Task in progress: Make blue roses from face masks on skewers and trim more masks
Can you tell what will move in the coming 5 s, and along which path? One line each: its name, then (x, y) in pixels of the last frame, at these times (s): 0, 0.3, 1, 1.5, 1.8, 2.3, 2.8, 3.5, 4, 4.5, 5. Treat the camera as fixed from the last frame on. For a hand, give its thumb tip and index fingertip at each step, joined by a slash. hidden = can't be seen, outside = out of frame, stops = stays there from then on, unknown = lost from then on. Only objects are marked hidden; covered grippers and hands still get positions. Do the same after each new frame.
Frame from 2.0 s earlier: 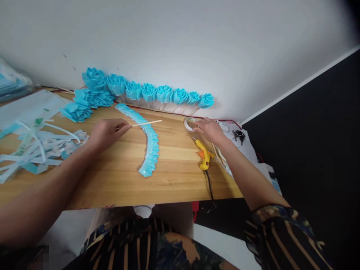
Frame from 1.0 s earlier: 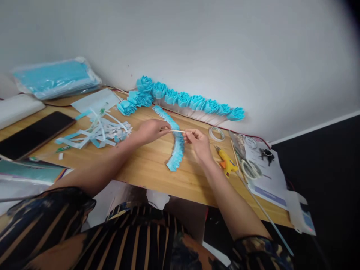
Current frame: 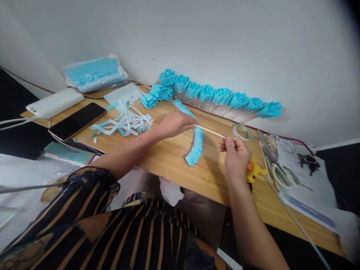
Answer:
wooden skewer: (209, 131) (204, 137) (194, 138) (193, 138) (190, 138) (189, 138) (190, 136) (188, 138) (188, 139) (189, 143) (188, 145)
left hand: (195, 126)/(197, 125) (199, 132)/(197, 133) (190, 135)/(187, 137) (189, 135)/(186, 138) (187, 135)/(184, 137) (185, 134)/(182, 135) (186, 134)/(183, 135) (185, 134)/(181, 136) (185, 135)/(181, 136) (186, 139)/(183, 141) (186, 141)/(183, 143)
right hand: (228, 136)/(224, 141) (219, 143)/(217, 140) (238, 173)/(232, 168) (243, 178)/(236, 173) (269, 179)/(263, 173) (262, 176)/(258, 172) (249, 166)/(244, 159) (212, 143)/(209, 144) (208, 143)/(205, 143) (213, 140)/(209, 140) (212, 139)/(209, 139)

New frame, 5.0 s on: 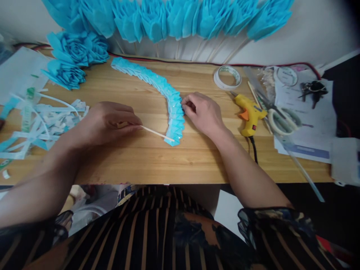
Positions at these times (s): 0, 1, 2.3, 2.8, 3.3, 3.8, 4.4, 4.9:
right hand: (184, 104)/(181, 106) (184, 104)/(181, 106) (187, 101)/(183, 101) (188, 150)/(184, 150) (183, 155)/(178, 146) (182, 155)/(176, 145) (181, 155)/(175, 146) (183, 155)/(177, 148)

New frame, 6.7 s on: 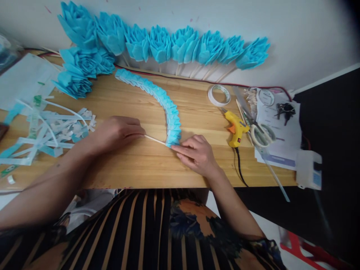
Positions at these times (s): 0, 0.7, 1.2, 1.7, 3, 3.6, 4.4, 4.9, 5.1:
strip of blue mask petals: (164, 99) (164, 99) (163, 99) (163, 99) (159, 96) (159, 95) (157, 95) stops
left hand: (143, 134)/(144, 137) (142, 134)/(143, 137) (138, 131)/(142, 135) (137, 131)/(142, 135) (141, 132)/(145, 131) (141, 131)/(140, 136) stops
right hand: (178, 152)/(170, 149) (185, 143)/(178, 144) (179, 147)/(173, 145) (179, 147)/(174, 145) (168, 141)/(162, 133) (187, 127)/(182, 120) (182, 130)/(176, 125) (176, 135)/(168, 127) (176, 135)/(168, 128)

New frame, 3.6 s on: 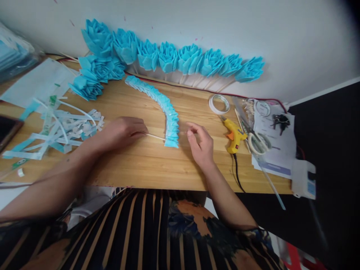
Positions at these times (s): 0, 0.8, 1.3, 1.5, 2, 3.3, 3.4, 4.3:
wooden skewer: (154, 137) (151, 135) (151, 135) (150, 135) (150, 136) (149, 132) stops
left hand: (146, 133)/(144, 138) (145, 131)/(144, 136) (145, 131)/(144, 136) (144, 131)/(144, 136) (144, 132)/(143, 136) (142, 128)/(142, 134) stops
right hand: (189, 132)/(185, 125) (184, 134)/(178, 129) (178, 139)/(171, 131) (178, 139)/(171, 132) (178, 138)/(170, 130) (183, 135)/(176, 127) stops

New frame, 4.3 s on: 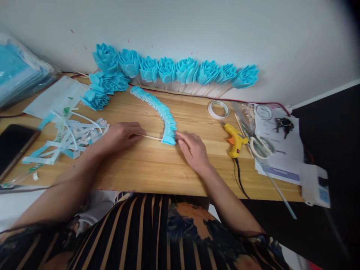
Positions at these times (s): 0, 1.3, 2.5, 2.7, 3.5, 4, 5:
right hand: (180, 141)/(173, 133) (174, 148)/(165, 138) (178, 144)/(171, 131) (177, 144)/(170, 131) (184, 139)/(177, 131) stops

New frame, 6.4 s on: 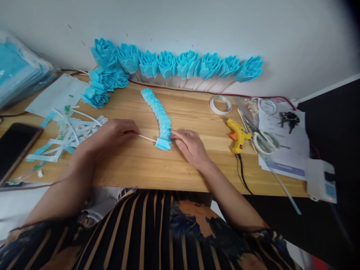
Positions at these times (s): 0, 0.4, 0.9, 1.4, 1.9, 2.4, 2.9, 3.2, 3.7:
wooden skewer: (145, 138) (145, 137) (145, 135) (145, 135) (145, 135) (145, 139) (145, 139) (146, 140) (152, 129)
strip of blue mask petals: (160, 115) (161, 114) (161, 113) (160, 113) (160, 113) (161, 119) (162, 120) (172, 121) (176, 113)
left hand: (137, 133)/(137, 137) (137, 132)/(137, 136) (137, 130)/(138, 135) (135, 130)/(138, 136) (136, 131)/(139, 136) (138, 133)/(140, 141) (138, 134)/(140, 140) (138, 134)/(141, 140) (145, 126)/(145, 130)
right hand: (176, 140)/(168, 133) (176, 141)/(168, 133) (181, 137)/(173, 129) (183, 131)/(176, 124) (173, 128)/(169, 124) (178, 108)/(174, 106) (164, 105)/(162, 107) (183, 106)/(182, 107) (184, 97)/(182, 99)

